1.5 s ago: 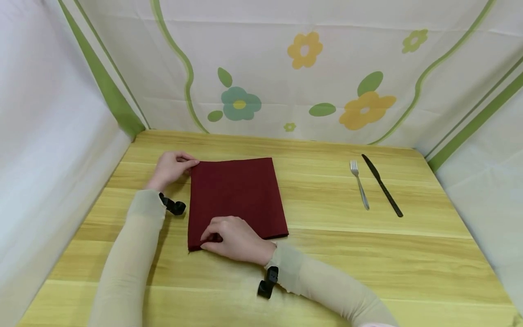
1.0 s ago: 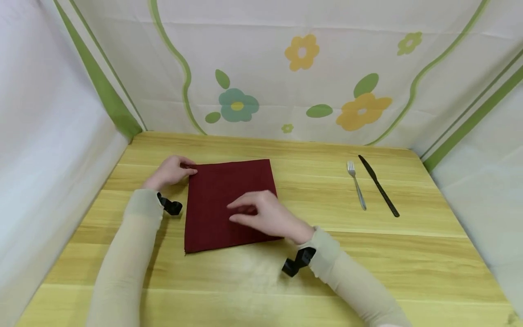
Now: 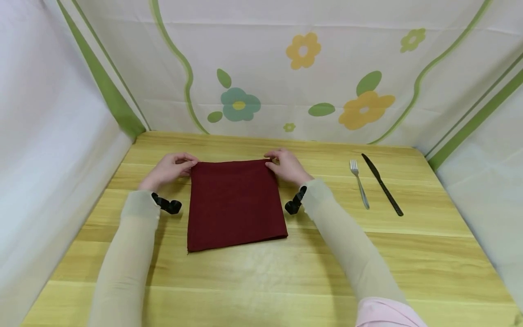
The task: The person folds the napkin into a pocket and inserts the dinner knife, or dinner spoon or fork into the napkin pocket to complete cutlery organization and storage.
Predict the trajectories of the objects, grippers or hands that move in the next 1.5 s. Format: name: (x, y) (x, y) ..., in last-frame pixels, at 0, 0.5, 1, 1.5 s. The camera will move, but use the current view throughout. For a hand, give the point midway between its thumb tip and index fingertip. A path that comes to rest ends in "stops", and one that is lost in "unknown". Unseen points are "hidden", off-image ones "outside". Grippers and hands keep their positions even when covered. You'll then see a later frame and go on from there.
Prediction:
left hand: (195, 162) (197, 165) (201, 163) (212, 163)
right hand: (265, 160) (269, 170) (272, 172) (285, 174)

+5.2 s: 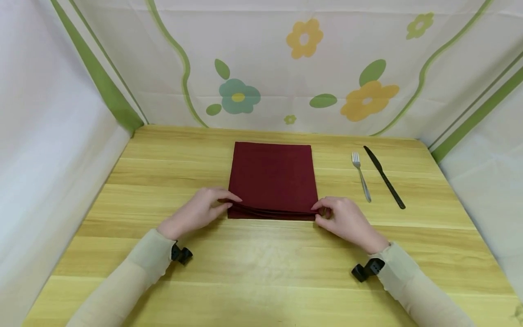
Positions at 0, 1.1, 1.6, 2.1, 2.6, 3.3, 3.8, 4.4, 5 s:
left hand: (235, 206) (231, 212) (234, 219) (234, 221) (240, 180) (240, 139) (242, 145) (242, 148) (231, 156)
right hand: (316, 216) (318, 221) (318, 220) (319, 224) (320, 208) (320, 212) (321, 217) (321, 217) (333, 192)

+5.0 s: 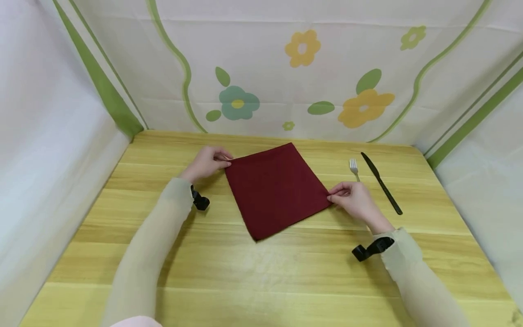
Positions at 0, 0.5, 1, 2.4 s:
left hand: (230, 162) (226, 178) (226, 195) (245, 190)
right hand: (331, 197) (328, 171) (317, 155) (313, 143)

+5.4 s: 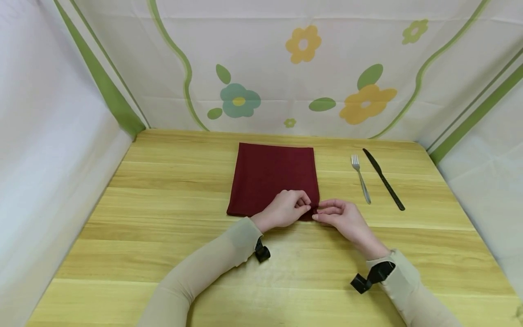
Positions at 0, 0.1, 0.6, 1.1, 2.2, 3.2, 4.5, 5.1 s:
left hand: (311, 208) (311, 209) (312, 209) (299, 191) (261, 159) (246, 139) (239, 148) (233, 145)
right hand: (318, 212) (319, 212) (322, 215) (323, 216) (324, 216) (325, 216) (324, 219) (335, 209)

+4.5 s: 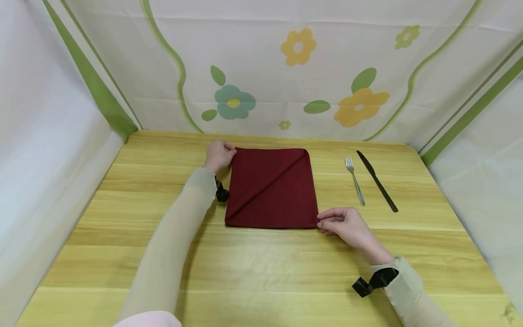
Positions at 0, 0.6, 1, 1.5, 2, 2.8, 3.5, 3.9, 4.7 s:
left hand: (234, 150) (227, 147) (224, 166) (223, 201) (225, 220) (226, 224) stops
right hand: (320, 222) (330, 211) (331, 197) (329, 192) (327, 192) (317, 153) (308, 153) (312, 155) (306, 154)

